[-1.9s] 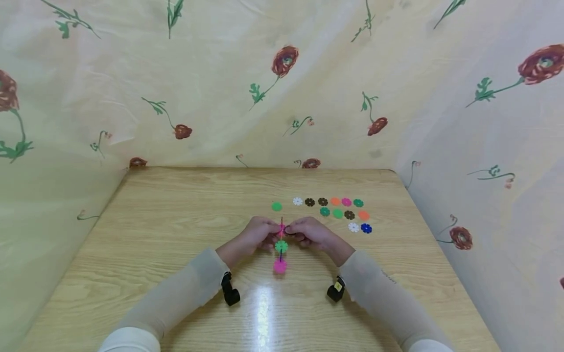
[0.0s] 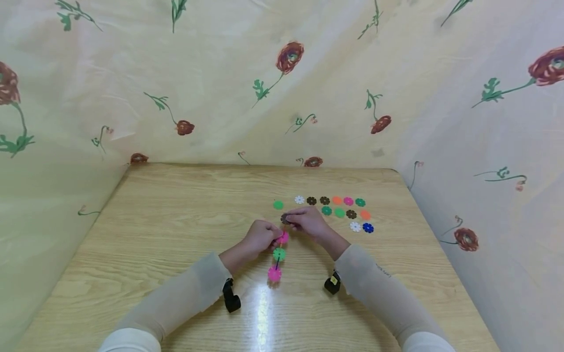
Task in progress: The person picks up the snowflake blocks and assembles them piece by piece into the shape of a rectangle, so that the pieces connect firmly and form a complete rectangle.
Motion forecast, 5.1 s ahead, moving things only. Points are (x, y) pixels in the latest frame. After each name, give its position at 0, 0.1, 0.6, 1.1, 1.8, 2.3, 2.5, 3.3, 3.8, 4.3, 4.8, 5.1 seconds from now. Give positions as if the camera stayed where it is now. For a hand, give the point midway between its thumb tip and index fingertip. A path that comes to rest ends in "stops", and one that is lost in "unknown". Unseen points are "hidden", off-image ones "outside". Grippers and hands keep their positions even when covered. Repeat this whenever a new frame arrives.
brown snowflake block: (285, 218) (286, 218) (287, 221) (284, 223) (284, 225) (282, 226) (282, 226) stops
brown snowflake block: (312, 200) (312, 200) (312, 200) (312, 200) (312, 200) (312, 200) (312, 200) (310, 207) (290, 222) (290, 224) (286, 225) (285, 226)
left hand: (291, 236) (291, 236) (290, 237) (288, 236) (293, 238) (292, 228) stops
right hand: (295, 217) (294, 216) (296, 219) (293, 221) (295, 223) (293, 223) (303, 214) (318, 205) (301, 223) (300, 226) (295, 228) (295, 228)

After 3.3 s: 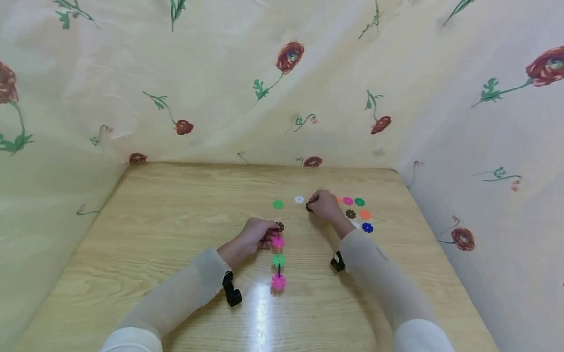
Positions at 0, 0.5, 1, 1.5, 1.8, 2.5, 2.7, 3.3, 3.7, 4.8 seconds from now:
brown snowflake block: (309, 206) (290, 222) (289, 224) (286, 224) (285, 226) (287, 227) (286, 226) stops
dark green snowflake block: (326, 210) (326, 210) (326, 210) (326, 210) (326, 210) (326, 210) (325, 210) (317, 210) (300, 222) (291, 225)
right hand: (318, 205) (300, 223) (300, 226) (295, 228) (295, 228) (330, 211) (337, 215) (329, 214) (310, 220) (302, 224)

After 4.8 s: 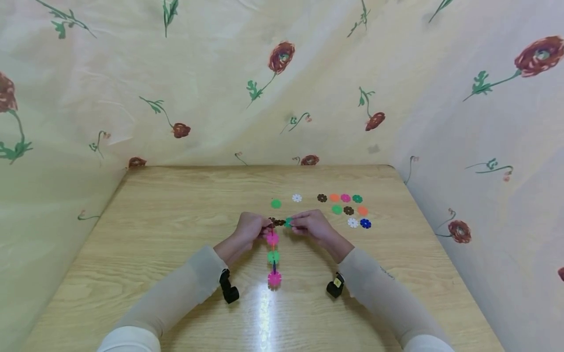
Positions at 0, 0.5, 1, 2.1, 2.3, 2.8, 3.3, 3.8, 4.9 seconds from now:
pink snowflake block: (345, 198) (345, 198) (345, 198) (343, 197) (343, 197) (333, 198) (299, 220) (294, 222) (294, 224)
right hand: (300, 222) (297, 225) (319, 212) (354, 197) (352, 196) (342, 197) (307, 221) (303, 225) (346, 206)

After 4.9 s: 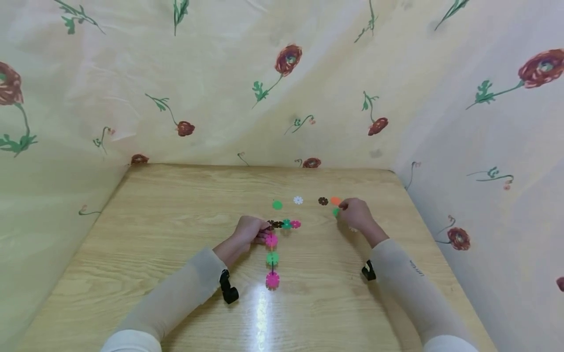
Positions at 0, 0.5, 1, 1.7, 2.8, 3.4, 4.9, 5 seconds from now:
multicolored snowflake block chain: (272, 259) (273, 257) (272, 257) (272, 257) (272, 257) (273, 258) (307, 274) (309, 275)
brown snowflake block: (271, 225) (271, 223) (270, 223) (271, 223) (270, 224) (271, 223) (272, 266) (272, 270)
brown snowflake block: (279, 225) (279, 223) (278, 223) (279, 223) (278, 224) (279, 223) (273, 258) (274, 261)
dark green snowflake block: (286, 225) (287, 223) (286, 223) (286, 223) (286, 224) (286, 223) (275, 248) (275, 251)
pink snowflake block: (296, 225) (295, 223) (296, 223) (295, 224) (295, 225) (294, 223) (278, 239) (277, 242)
light green snowflake block: (337, 212) (336, 211) (334, 211) (315, 215) (303, 225) (301, 224) (279, 231) (278, 234)
left hand: (279, 227) (279, 225) (279, 225) (279, 226) (279, 226) (279, 226) (277, 257) (276, 248)
right hand: (347, 209) (349, 212) (346, 212) (325, 212) (312, 223) (311, 221) (285, 224) (283, 227)

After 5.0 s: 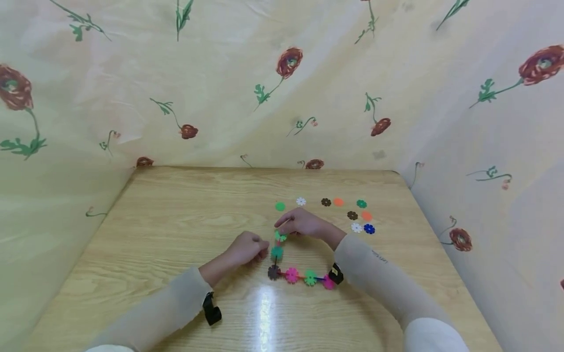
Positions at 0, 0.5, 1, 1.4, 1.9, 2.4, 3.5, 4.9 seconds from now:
light green snowflake block: (280, 206) (280, 206) (278, 207) (280, 223) (282, 236) stops
left hand: (278, 250) (282, 237) stops
right hand: (285, 229) (283, 223) (289, 207) (290, 224) (291, 239) (293, 241) (288, 244) (310, 202)

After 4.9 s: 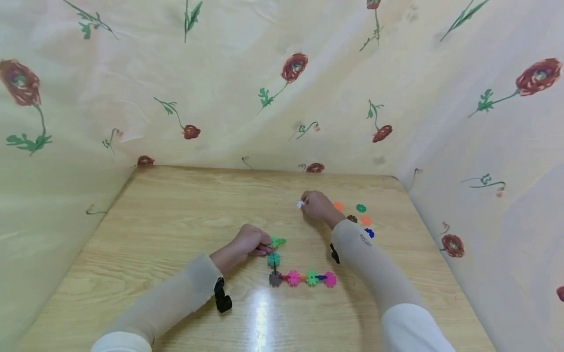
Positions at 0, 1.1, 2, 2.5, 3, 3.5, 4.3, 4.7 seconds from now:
white snowflake block: (300, 204) (292, 241) stops
brown snowflake block: (326, 206) (326, 206) (326, 206) (326, 206) (325, 204) (310, 215) (298, 241) (298, 240)
right hand: (310, 205) (301, 240) (297, 240) (299, 236) (332, 204) (320, 219) (308, 245) (308, 244)

